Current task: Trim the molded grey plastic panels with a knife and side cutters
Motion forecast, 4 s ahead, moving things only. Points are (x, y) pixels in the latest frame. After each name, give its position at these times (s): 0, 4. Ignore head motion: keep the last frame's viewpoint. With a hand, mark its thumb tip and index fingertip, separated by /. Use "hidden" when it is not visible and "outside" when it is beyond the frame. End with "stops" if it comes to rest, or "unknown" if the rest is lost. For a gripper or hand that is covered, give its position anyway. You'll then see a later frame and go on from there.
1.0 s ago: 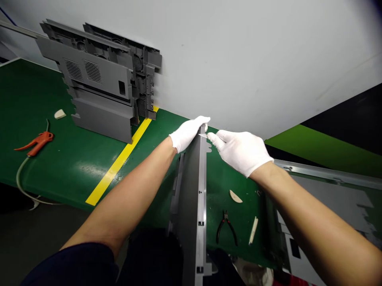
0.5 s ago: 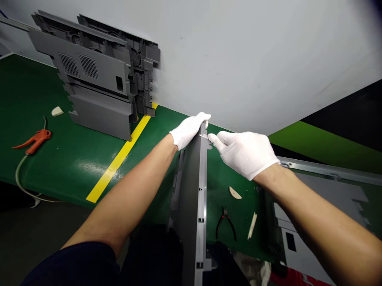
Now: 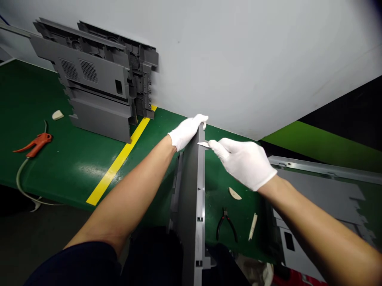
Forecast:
grey molded plastic panel: (191, 203) (199, 200)
slim trimming knife: (208, 145) (221, 215)
left hand: (209, 117)/(203, 130) (211, 118)/(206, 121)
right hand: (213, 146)/(222, 158) (228, 207)/(237, 228)

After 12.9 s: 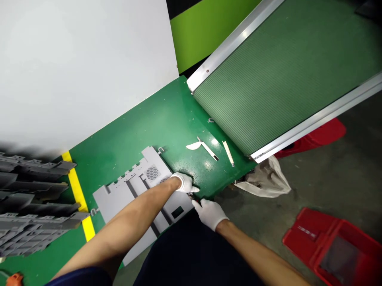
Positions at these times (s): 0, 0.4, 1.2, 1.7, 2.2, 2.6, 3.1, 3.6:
grey molded plastic panel: (142, 208) (141, 210) (134, 193) (143, 202) (139, 199) (137, 196) stops
black and red side cutters: (196, 199) (196, 201) (218, 200) (183, 169) (165, 162) (163, 159) (164, 158) (184, 165)
small grey hooked plastic sprue: (192, 193) (191, 194) (255, 181) hidden hidden hidden hidden hidden
left hand: (199, 194)/(186, 193) (198, 197)/(193, 196) (247, 180)/(242, 180) (144, 144)/(144, 143) (146, 148)/(148, 148) (149, 146)/(151, 149) (170, 154)/(162, 154) (166, 141)/(162, 150)
right hand: (197, 205)/(196, 204) (199, 209)/(193, 203) (215, 199)/(216, 209) (180, 169)/(184, 178) (162, 161)/(170, 169) (161, 159)/(169, 167) (161, 160)/(170, 166) (183, 165)/(183, 177)

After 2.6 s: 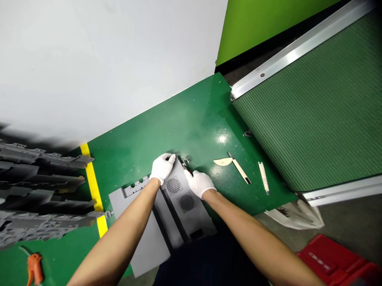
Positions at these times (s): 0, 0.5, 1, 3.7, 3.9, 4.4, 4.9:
grey molded plastic panel: (160, 214) (160, 218) (160, 218) (173, 215) (184, 226) (185, 223) (185, 223)
black and red side cutters: (188, 170) (189, 169) (212, 182) (228, 209) (228, 209) (225, 212) (226, 213)
small grey hooked plastic sprue: (186, 162) (188, 160) (197, 159) hidden hidden hidden hidden
small grey hooked plastic sprue: (109, 214) (109, 214) (109, 214) (109, 214) (109, 214) (208, 194) (216, 190)
left hand: (175, 154)/(174, 156) (195, 164)/(186, 164) (202, 159)/(194, 166) (163, 189)/(153, 184) (218, 189)/(213, 182) (234, 209)/(222, 204) (248, 208)/(238, 206)
right hand: (186, 171)/(192, 179) (187, 172)/(193, 178) (213, 183)/(209, 196) (228, 211)/(230, 218) (227, 210)/(230, 217) (225, 215)/(228, 219) (224, 217)/(227, 221)

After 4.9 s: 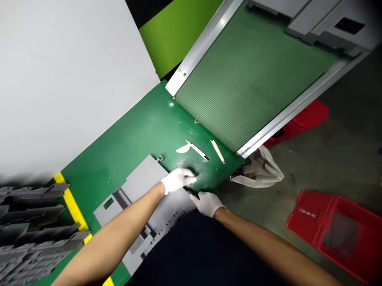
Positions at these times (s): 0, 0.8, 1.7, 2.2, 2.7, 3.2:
grey molded plastic panel: (145, 211) (145, 211) (136, 202) (134, 197) stops
black and red side cutters: (193, 193) (202, 183) (163, 169) (163, 168) (162, 168) (167, 164)
small grey hooked plastic sprue: (159, 158) (159, 158) (159, 158) (159, 158) (156, 159) (137, 149)
left hand: (196, 178)/(192, 182) (181, 145)/(178, 146) (144, 156)/(147, 159) (152, 151)/(151, 160) (164, 161)/(156, 162) (139, 149)/(142, 152)
right hand: (190, 196)/(197, 200) (203, 183)/(205, 193) (159, 169)/(168, 176) (157, 168)/(167, 173) (157, 168)/(168, 172) (163, 165)/(171, 171)

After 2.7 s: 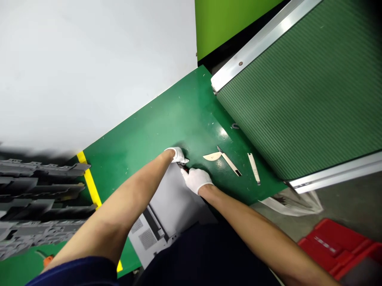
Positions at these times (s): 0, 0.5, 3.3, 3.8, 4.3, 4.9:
grey molded plastic panel: (167, 211) (167, 211) outside outside outside outside
slim trimming knife: (229, 162) (229, 162) hidden hidden outside outside
black and red side cutters: (184, 168) (191, 165) (192, 246) stops
small grey hooked plastic sprue: (182, 161) (167, 149) hidden hidden hidden hidden
left hand: (190, 164)/(181, 164) (168, 149)/(170, 151) outside/(5, 267) outside/(11, 259) outside/(6, 265) outside/(10, 257)
right hand: (183, 171)/(191, 176) (190, 170)/(196, 177) unknown

